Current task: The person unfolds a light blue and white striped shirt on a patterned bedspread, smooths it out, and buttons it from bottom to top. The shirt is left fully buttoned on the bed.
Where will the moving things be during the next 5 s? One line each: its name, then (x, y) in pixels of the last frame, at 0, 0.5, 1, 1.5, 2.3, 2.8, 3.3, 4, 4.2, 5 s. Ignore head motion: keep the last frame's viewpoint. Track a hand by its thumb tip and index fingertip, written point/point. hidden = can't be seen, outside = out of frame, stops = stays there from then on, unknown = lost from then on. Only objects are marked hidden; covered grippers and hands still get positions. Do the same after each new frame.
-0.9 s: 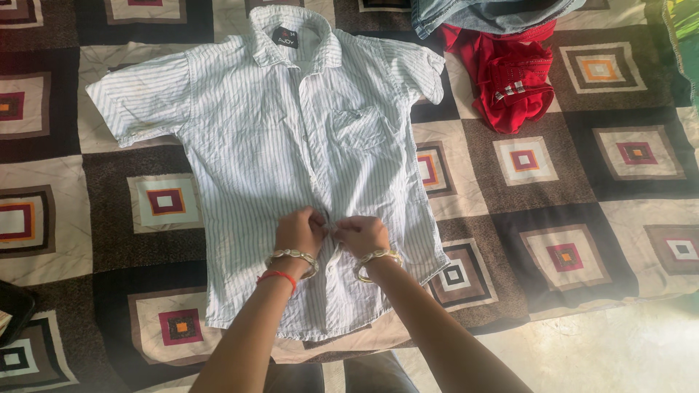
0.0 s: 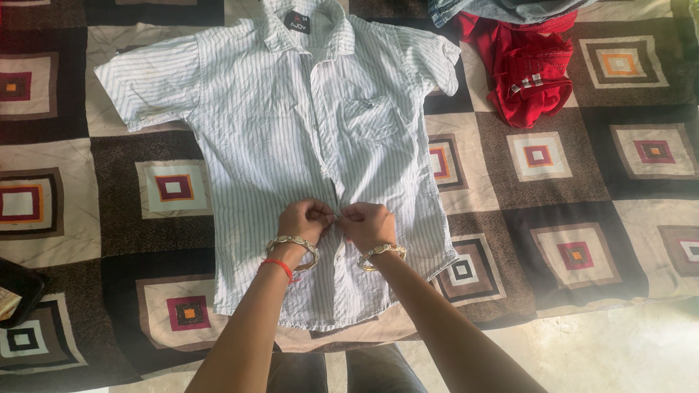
light blue and white striped shirt: (322, 164) (320, 164) (323, 165) (322, 167) (324, 170) (315, 173) (301, 172) (296, 178) (295, 173) (301, 170)
left hand: (331, 220)/(329, 216) (328, 218)/(328, 216) (330, 221)/(328, 217) (328, 218)/(325, 213) (326, 222)/(323, 213) (315, 236)/(310, 222) (251, 250)/(213, 232) (294, 181)/(299, 179) (297, 186)/(297, 183) (303, 182)/(304, 180)
right hand: (340, 220)/(344, 214) (342, 221)/(339, 218) (334, 224)/(343, 223) (335, 225)/(341, 222) (337, 226)/(339, 220) (341, 225)/(347, 220) (418, 224)/(429, 211) (300, 184)/(312, 178) (304, 193)/(317, 187) (323, 185)/(323, 185)

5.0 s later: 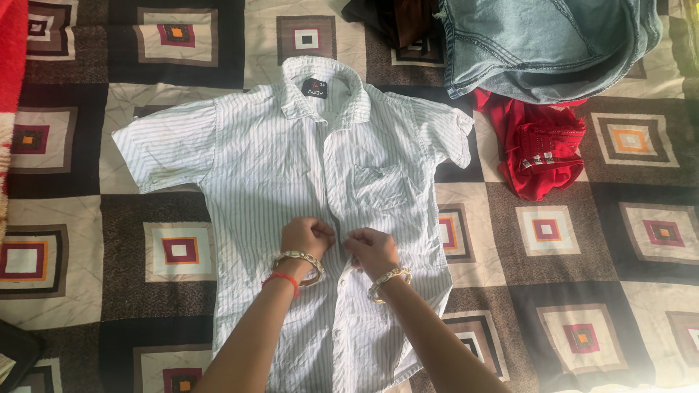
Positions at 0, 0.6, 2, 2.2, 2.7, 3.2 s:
right hand: (349, 241)/(349, 240) (343, 241)/(347, 238) stops

